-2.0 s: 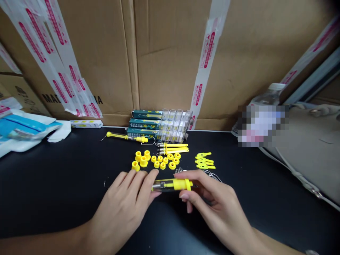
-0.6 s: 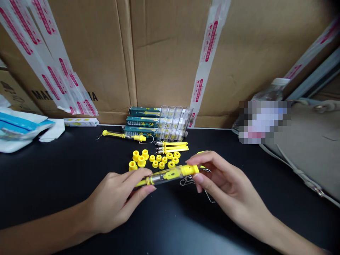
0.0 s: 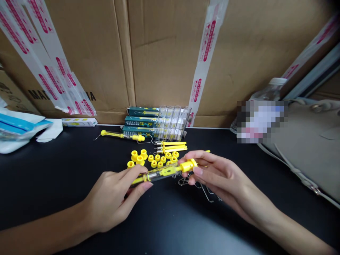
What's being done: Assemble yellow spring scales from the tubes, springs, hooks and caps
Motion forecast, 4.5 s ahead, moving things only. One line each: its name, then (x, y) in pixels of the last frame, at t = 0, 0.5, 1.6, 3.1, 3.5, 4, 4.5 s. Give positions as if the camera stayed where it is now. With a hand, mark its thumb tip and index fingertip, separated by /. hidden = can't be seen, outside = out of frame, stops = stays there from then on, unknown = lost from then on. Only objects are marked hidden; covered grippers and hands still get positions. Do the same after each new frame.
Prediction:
yellow flanged cap: (189, 165) (190, 166) (176, 189) (191, 194) (193, 189) (196, 182) (197, 155)
clear plastic scale tube: (159, 174) (157, 172) (156, 173) (169, 224) (168, 217) (168, 209) (169, 219)
yellow rod with spring and pointer: (141, 179) (140, 178) (140, 179) (144, 216) (145, 210) (144, 205) (146, 212)
small clear nut: hidden hidden hidden (173, 188) (174, 184) (175, 177) hidden
left hand: (147, 182)/(148, 178) (147, 180)/(147, 176) (147, 181)/(148, 177) (152, 227)/(154, 210) (153, 219)/(154, 205) (153, 211)/(153, 202) (153, 221)/(154, 208)
right hand: (192, 167)/(184, 161) (193, 164)/(185, 155) (178, 194)/(166, 186) (188, 206)/(171, 198) (192, 200)/(172, 191) (194, 195)/(179, 186) (194, 161)/(191, 150)

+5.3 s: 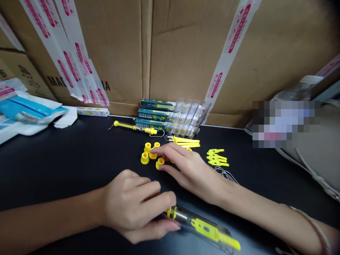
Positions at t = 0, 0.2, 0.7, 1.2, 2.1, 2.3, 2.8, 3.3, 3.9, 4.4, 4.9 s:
clear plastic scale tube: (191, 222) (190, 220) (181, 185) (180, 180) (171, 139) (162, 128) (166, 141) (139, 148) (135, 194) (134, 189) (137, 177)
yellow rod with spring and pointer: (167, 212) (167, 211) (161, 184) (163, 180) (162, 158) (157, 153) (171, 167) (155, 164) (162, 193) (164, 190) (160, 183)
metal wire loop handle: hidden hidden hidden hidden hidden hidden hidden (188, 190) (199, 188) stops
left hand: (175, 221)/(168, 203) (173, 220)/(167, 202) (170, 189)/(166, 181) (171, 186)/(170, 177) (165, 150)/(172, 166) (165, 136)/(170, 152) (189, 158)/(175, 154) (164, 166)/(168, 167) (191, 193)/(172, 195) (184, 189)/(164, 193) (178, 180)/(162, 184)
right hand: (164, 164)/(151, 155) (158, 164)/(153, 163) (209, 142)/(195, 154) (198, 189)/(192, 176) (195, 198)/(191, 161) (174, 198)/(179, 195) (159, 214)/(168, 211) (182, 192)/(168, 198) (191, 187)/(191, 202) (186, 192)/(186, 202) (186, 184)/(188, 199)

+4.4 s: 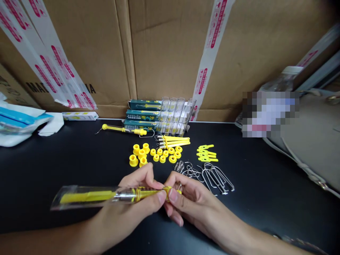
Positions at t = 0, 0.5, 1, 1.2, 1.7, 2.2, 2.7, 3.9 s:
clear plastic scale tube: (114, 196) (119, 182) (124, 177) (122, 177) (122, 175) (123, 168) (131, 174) (138, 118)
yellow rod with spring and pointer: (146, 193) (143, 187) (143, 191) (142, 192) (146, 194) (151, 187) (172, 195) (238, 120)
metal wire loop handle: (180, 188) (180, 188) (180, 210) hidden hidden hidden hidden hidden
left hand: (167, 190)/(148, 196) (162, 182)/(147, 187) (164, 181)/(143, 192) (166, 185)/(143, 194) (158, 187)/(144, 198) (157, 171)/(142, 183) (173, 186)/(157, 194) (133, 92)/(132, 96)
right hand: (166, 194)/(169, 204) (166, 186)/(171, 200) (156, 208)/(148, 234) (157, 202)/(155, 237) (154, 211)/(153, 223) (164, 200)/(163, 201) (171, 204)/(175, 212) (239, 119)/(230, 132)

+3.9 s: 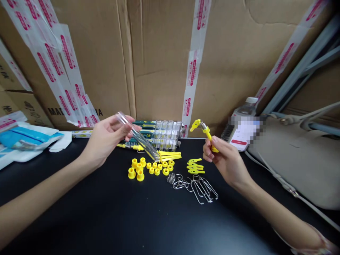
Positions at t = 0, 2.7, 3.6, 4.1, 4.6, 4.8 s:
clear plastic scale tube: (138, 137) (159, 135) stops
yellow rod with spring and pointer: (210, 139) (211, 123) (156, 179) (147, 179) (132, 179) (130, 176)
metal wire loop handle: hidden hidden hidden hidden (163, 179) (159, 185)
right hand: (210, 138)/(207, 148) (204, 130)/(203, 139) (165, 177)/(151, 191) (166, 182)/(164, 166) (172, 183)/(165, 172) (167, 181)/(164, 183)

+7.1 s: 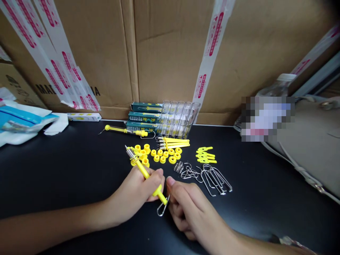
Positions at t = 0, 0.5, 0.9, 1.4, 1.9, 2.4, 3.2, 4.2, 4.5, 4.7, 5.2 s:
yellow rod with spring and pointer: (147, 176) (142, 186) (151, 184) (157, 187) (162, 192) (162, 198) (166, 201) (167, 200) (166, 196) (164, 193) (162, 192)
metal wire loop handle: (163, 207) (186, 175) (185, 183) (185, 180) (180, 187) (178, 196) (170, 207) (169, 211) (167, 208) (165, 203) (163, 202)
left hand: (172, 170)/(156, 195) (166, 176)/(142, 241) outside (179, 211)/(172, 185) (155, 189)/(159, 204) (156, 196)/(157, 213) (154, 191)/(159, 209) (152, 195)/(162, 208) (152, 193)/(161, 208) (150, 191)/(156, 207) (145, 191)/(151, 206)
right hand: (162, 178)/(176, 208) (179, 172)/(185, 189) (185, 165)/(180, 197) (187, 162)/(179, 199) (180, 163)/(202, 196) (173, 172)/(190, 204) (166, 174)/(178, 207) (164, 177)/(171, 208) (165, 175)/(170, 204) (166, 181)/(167, 203) (165, 185)/(165, 205)

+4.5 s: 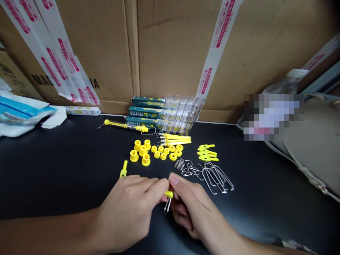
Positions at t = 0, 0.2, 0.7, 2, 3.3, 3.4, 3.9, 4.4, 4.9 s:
yellow rod with spring and pointer: (166, 193) (164, 190) (162, 189) (161, 186) (162, 195) (163, 196) (159, 198) (149, 183) (149, 181)
metal wire loop handle: (168, 205) (166, 200) (163, 199) (169, 194) (174, 202) (175, 202) (178, 204) (193, 235) (204, 162)
left hand: (151, 190)/(161, 206) (150, 187)/(156, 204) (145, 188)/(151, 204) (161, 189)/(158, 205) (160, 199)/(158, 214) (161, 201)/(159, 217) (170, 198)/(160, 220) (165, 180)/(158, 200) (167, 176)/(160, 196)
right hand: (166, 171)/(171, 201) (168, 178)/(167, 200) (166, 182)/(165, 202) (167, 179)/(171, 203) (157, 204)/(172, 200) (157, 205)/(173, 201) (167, 213)/(173, 200) (170, 207)/(178, 226) (191, 159)/(183, 152)

